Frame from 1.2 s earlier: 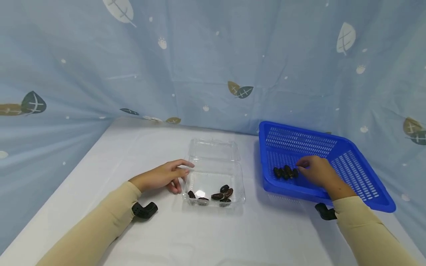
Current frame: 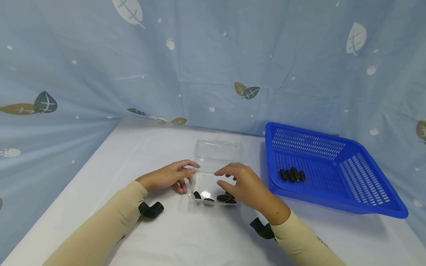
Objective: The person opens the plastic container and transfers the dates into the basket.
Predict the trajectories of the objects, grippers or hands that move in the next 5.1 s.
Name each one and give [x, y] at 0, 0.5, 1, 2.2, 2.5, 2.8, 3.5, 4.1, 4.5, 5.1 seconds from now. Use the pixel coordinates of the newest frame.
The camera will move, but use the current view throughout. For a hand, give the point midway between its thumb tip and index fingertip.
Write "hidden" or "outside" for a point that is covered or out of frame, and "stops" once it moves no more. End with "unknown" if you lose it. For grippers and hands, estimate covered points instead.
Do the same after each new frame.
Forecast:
dark brown date: [197, 195] [197, 195] [197, 195] [198, 193] [199, 187] [226, 169] [299, 157] [303, 165] stops
right hand: [214, 181] [196, 189] [194, 196] [197, 195] [199, 188] [226, 171] [301, 157] [304, 167] [303, 168] [268, 159]

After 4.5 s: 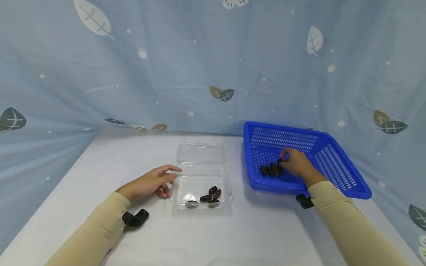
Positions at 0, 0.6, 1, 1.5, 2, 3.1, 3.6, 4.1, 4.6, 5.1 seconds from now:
dark brown date: [192, 203] [192, 203] [192, 203] [192, 203] [192, 202] [194, 190] [223, 162] [273, 145] [280, 156] [278, 163]
right hand: [281, 163] [244, 156] [198, 179] [188, 202] [189, 205] [190, 193] [222, 165] [272, 148] [281, 159] [279, 164]

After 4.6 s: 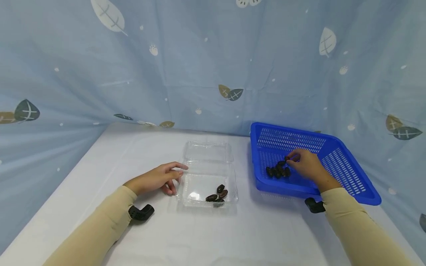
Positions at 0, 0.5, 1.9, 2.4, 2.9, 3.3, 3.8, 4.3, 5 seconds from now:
dark brown date: [288, 158] [285, 164] stops
dark brown date: [212, 198] [212, 198] [212, 198] [212, 198] [211, 197] [211, 197] [210, 194] [215, 170] [275, 152]
right hand: [288, 161] [286, 166] [210, 172] [206, 189] [208, 199] [210, 198] [208, 196] [213, 170] [276, 153]

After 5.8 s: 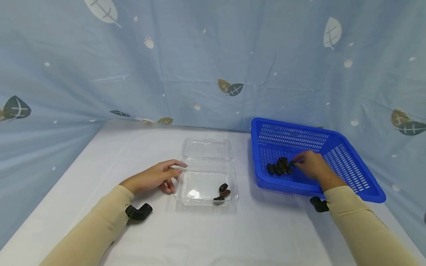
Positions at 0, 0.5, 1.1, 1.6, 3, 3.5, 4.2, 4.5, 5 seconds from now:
dark brown date: [223, 187] [223, 187] [223, 187] [223, 187] [214, 182] [224, 163] [274, 153] [271, 158] [270, 161]
right hand: [295, 164] [296, 162] [244, 165] [215, 183] [214, 185] [224, 166] [274, 154] [271, 159] [269, 152]

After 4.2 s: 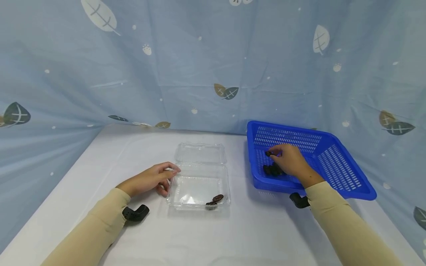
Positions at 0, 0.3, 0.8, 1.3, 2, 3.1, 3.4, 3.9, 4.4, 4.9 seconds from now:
reddish brown date: [218, 198] [218, 198] [218, 198] [218, 198] [218, 198] [212, 188] [213, 168] [246, 146] [270, 144] [286, 152]
right hand: [269, 155] [267, 160] [265, 153] [220, 173] [212, 194] [210, 193] [212, 174] [245, 149] [269, 147] [286, 154]

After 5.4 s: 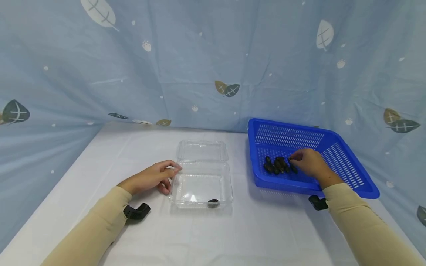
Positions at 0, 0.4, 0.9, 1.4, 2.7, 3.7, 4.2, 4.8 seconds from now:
reddish brown date: [292, 160] [298, 169] [298, 169] [298, 169] [298, 169] [298, 169] [298, 169] hidden
dark brown date: [213, 202] [213, 202] [213, 202] [213, 202] [212, 200] [227, 169] [276, 150] [290, 163]
right hand: [290, 162] [291, 161] [268, 153] [217, 179] [210, 205] [226, 173] [275, 153] [291, 165]

